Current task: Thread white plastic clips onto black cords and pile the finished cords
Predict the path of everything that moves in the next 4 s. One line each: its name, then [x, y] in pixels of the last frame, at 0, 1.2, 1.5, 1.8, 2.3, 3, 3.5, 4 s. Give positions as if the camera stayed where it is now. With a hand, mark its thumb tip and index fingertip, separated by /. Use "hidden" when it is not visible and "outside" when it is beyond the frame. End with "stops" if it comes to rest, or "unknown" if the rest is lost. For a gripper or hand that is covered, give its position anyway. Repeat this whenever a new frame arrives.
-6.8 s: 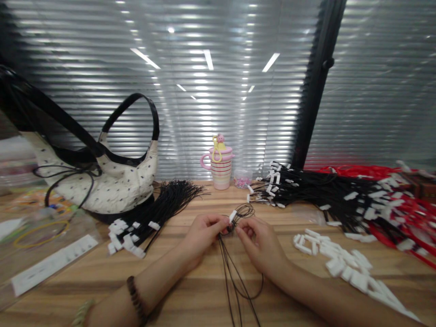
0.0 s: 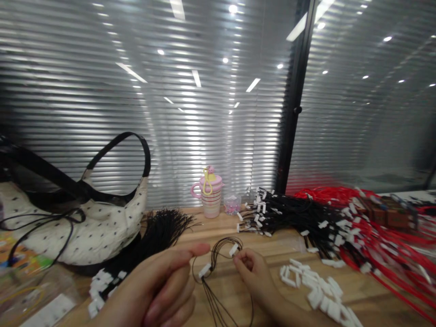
black cords with white clip: [218, 259] [229, 255] [229, 261] [218, 259] [219, 254] [228, 272] [228, 268] [226, 267]
left hand: [185, 253]/[195, 253] [230, 256]/[230, 261] [230, 256]/[226, 271] [217, 247]/[215, 259] [219, 240]/[218, 249] [236, 273]/[229, 286] [234, 265]/[229, 275] unknown
right hand: [235, 258]/[235, 264] [233, 263]/[231, 265] [232, 267]/[229, 266] [227, 275]/[225, 273] [232, 278]/[232, 274] [238, 261]/[233, 256] [232, 265]/[232, 266] [232, 259]/[235, 262]

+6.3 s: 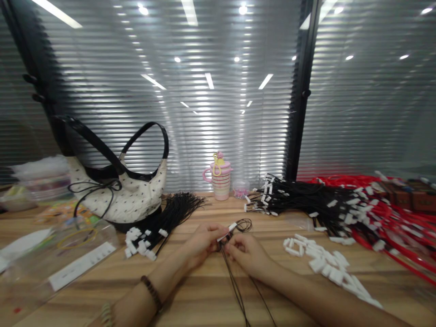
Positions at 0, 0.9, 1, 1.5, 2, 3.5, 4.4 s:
right hand: [227, 247]/[228, 256] [256, 202]/[248, 206] [268, 188]/[259, 188] [257, 192]/[255, 198] [233, 238]/[234, 249] [234, 234]/[234, 247] [236, 241]/[234, 245]

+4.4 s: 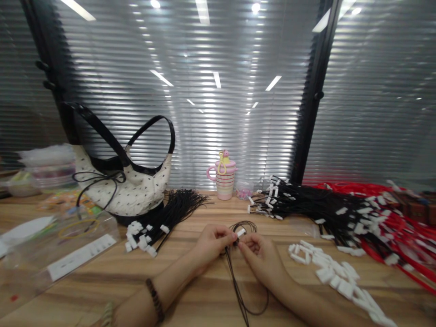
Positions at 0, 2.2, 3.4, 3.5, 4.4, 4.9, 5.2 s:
black cords with white clip: [237, 239] [234, 235] [233, 232] [233, 231] [232, 222] [248, 244] [227, 221]
left hand: [240, 234]/[237, 242] [238, 228]/[234, 237] [234, 226]/[232, 237] [234, 226]/[232, 236] [232, 214]/[232, 219] [250, 239]/[246, 246] [228, 208]/[227, 217]

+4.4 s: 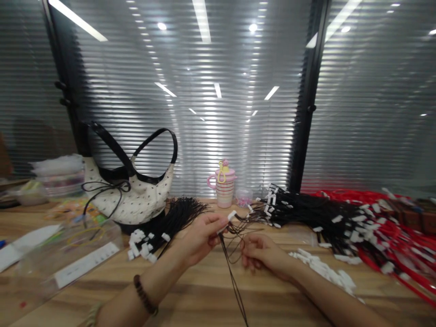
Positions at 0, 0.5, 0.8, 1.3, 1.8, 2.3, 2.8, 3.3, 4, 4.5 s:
black cords with white clip: [230, 230] [246, 251] [226, 229] [237, 240] [250, 244] [238, 231] [239, 232] [245, 242] [235, 245] [234, 243]
left hand: [230, 222]/[231, 226] [247, 246]/[243, 253] [227, 216]/[226, 224] [237, 229]/[235, 237] [247, 235]/[245, 244] [238, 222]/[237, 229] [237, 223]/[238, 229] [246, 231]/[245, 237] [240, 246]/[235, 256] [240, 239]/[235, 250]
right hand: [243, 249]/[242, 250] [261, 221]/[257, 226] [257, 223]/[259, 229] [247, 241]/[246, 240] [253, 246]/[247, 250] [264, 284]/[256, 294] [271, 292]/[266, 302] [248, 275]/[239, 287] [243, 237]/[240, 231] [229, 261]/[229, 270]

